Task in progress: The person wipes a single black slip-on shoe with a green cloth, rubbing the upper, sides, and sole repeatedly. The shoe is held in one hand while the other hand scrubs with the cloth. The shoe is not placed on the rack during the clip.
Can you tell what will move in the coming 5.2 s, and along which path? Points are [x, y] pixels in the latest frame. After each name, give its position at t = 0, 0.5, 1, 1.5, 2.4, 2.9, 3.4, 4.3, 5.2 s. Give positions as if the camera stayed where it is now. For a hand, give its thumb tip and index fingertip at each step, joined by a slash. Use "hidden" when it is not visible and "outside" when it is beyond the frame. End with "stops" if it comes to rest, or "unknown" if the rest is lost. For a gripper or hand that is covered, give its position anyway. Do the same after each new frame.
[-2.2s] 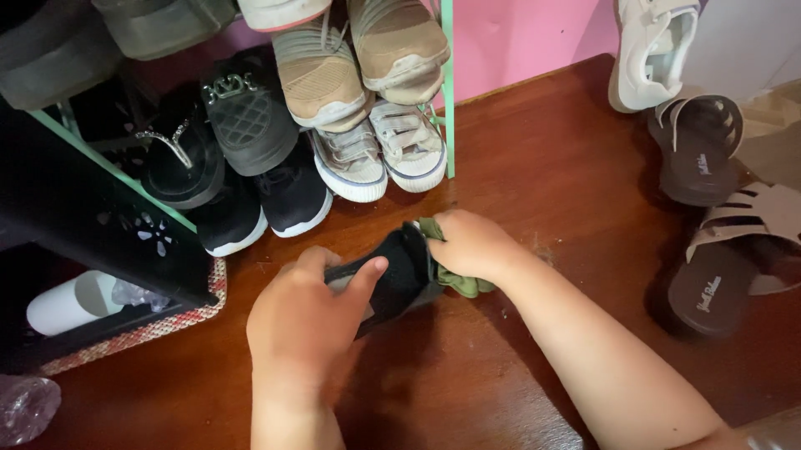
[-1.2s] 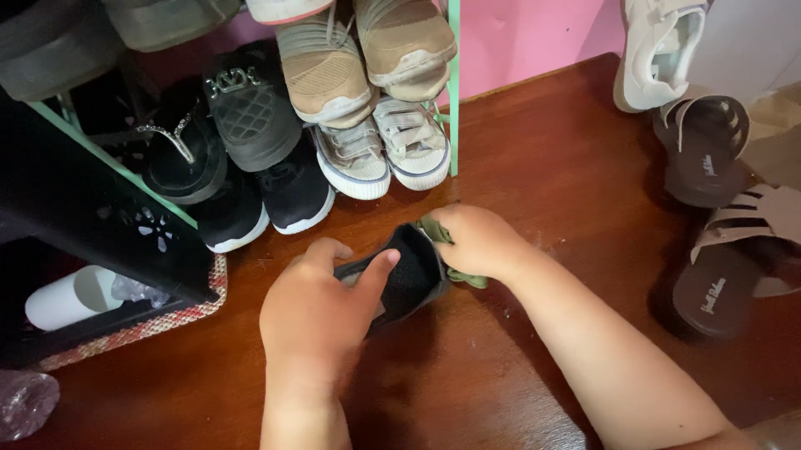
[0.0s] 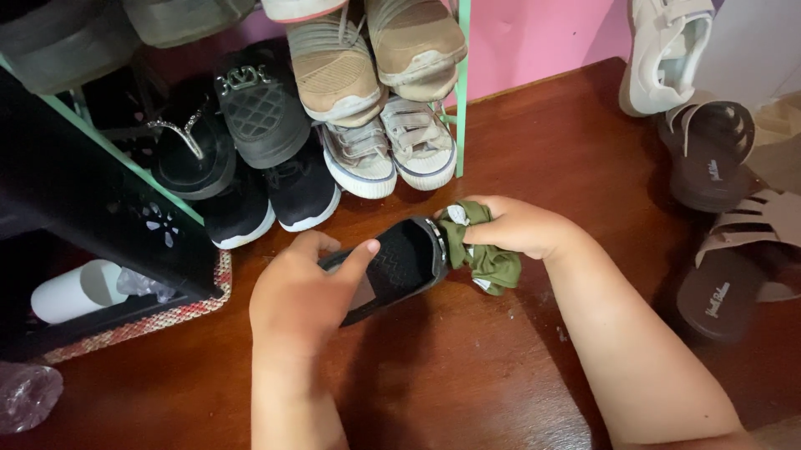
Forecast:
green cloth: [478, 250] [463, 256] [464, 263] [447, 251] [454, 252] [449, 256] [456, 247] [452, 248] [444, 217]
right hand: [454, 236]/[440, 222] [443, 255]/[435, 217] [443, 258]/[426, 222] [431, 236]/[427, 220] [431, 243]/[433, 208] [428, 247]/[422, 220] [439, 237]/[429, 208] [432, 237]/[425, 207] [439, 220]/[424, 187]

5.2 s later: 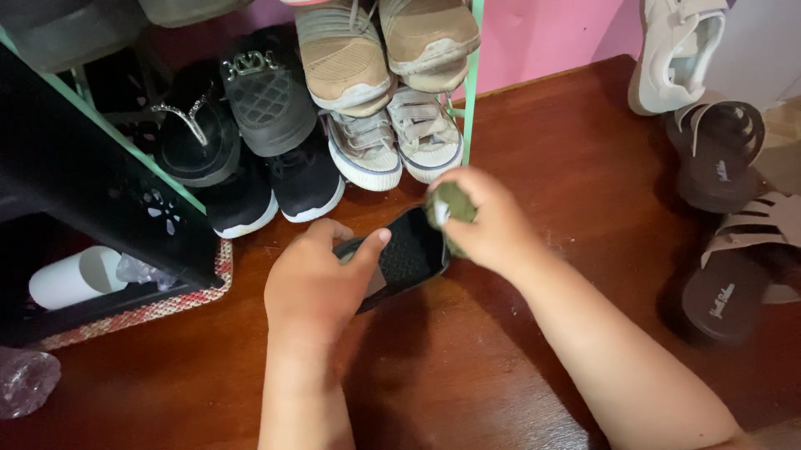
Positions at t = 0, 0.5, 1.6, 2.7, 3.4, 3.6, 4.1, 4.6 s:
black slip-on shoe: [392, 259] [383, 260] [385, 262] [392, 260] [389, 229] [393, 227] [379, 230] [384, 225]
green cloth: [451, 212] [465, 210] [468, 214] [475, 235] [476, 223] [479, 210] [424, 225] [471, 238]
left hand: [383, 232]/[349, 241] [356, 232]/[342, 243] [366, 264]/[339, 223] [364, 244]/[354, 227] [386, 258]/[347, 204] [392, 234]/[348, 215] [362, 214]/[336, 232] [349, 212]/[330, 231]
right hand: [446, 216]/[431, 183] [455, 204]/[442, 162] [466, 202]/[456, 159] [485, 221]/[482, 217] [456, 202]/[463, 167] [453, 183]/[467, 146] [418, 219]/[423, 197] [458, 207]/[465, 204]

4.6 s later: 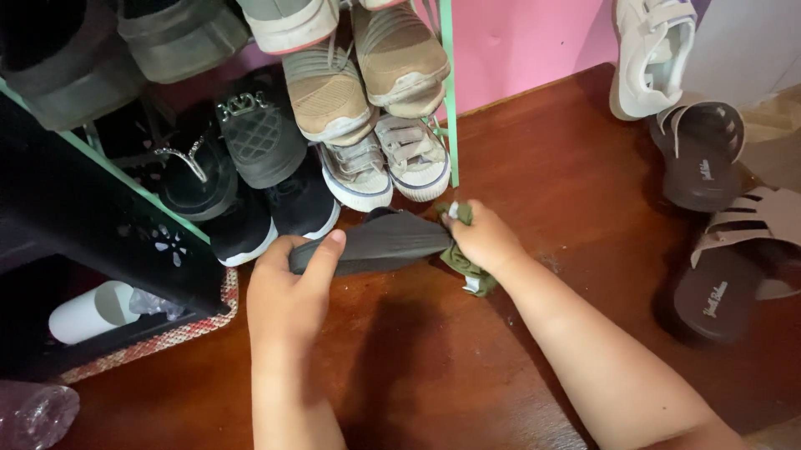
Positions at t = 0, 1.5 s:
green cloth: [463, 250] [464, 218]
left hand: [338, 235]/[323, 253] [352, 246]/[326, 238]
right hand: [448, 221]/[456, 217] [474, 216]/[447, 168]

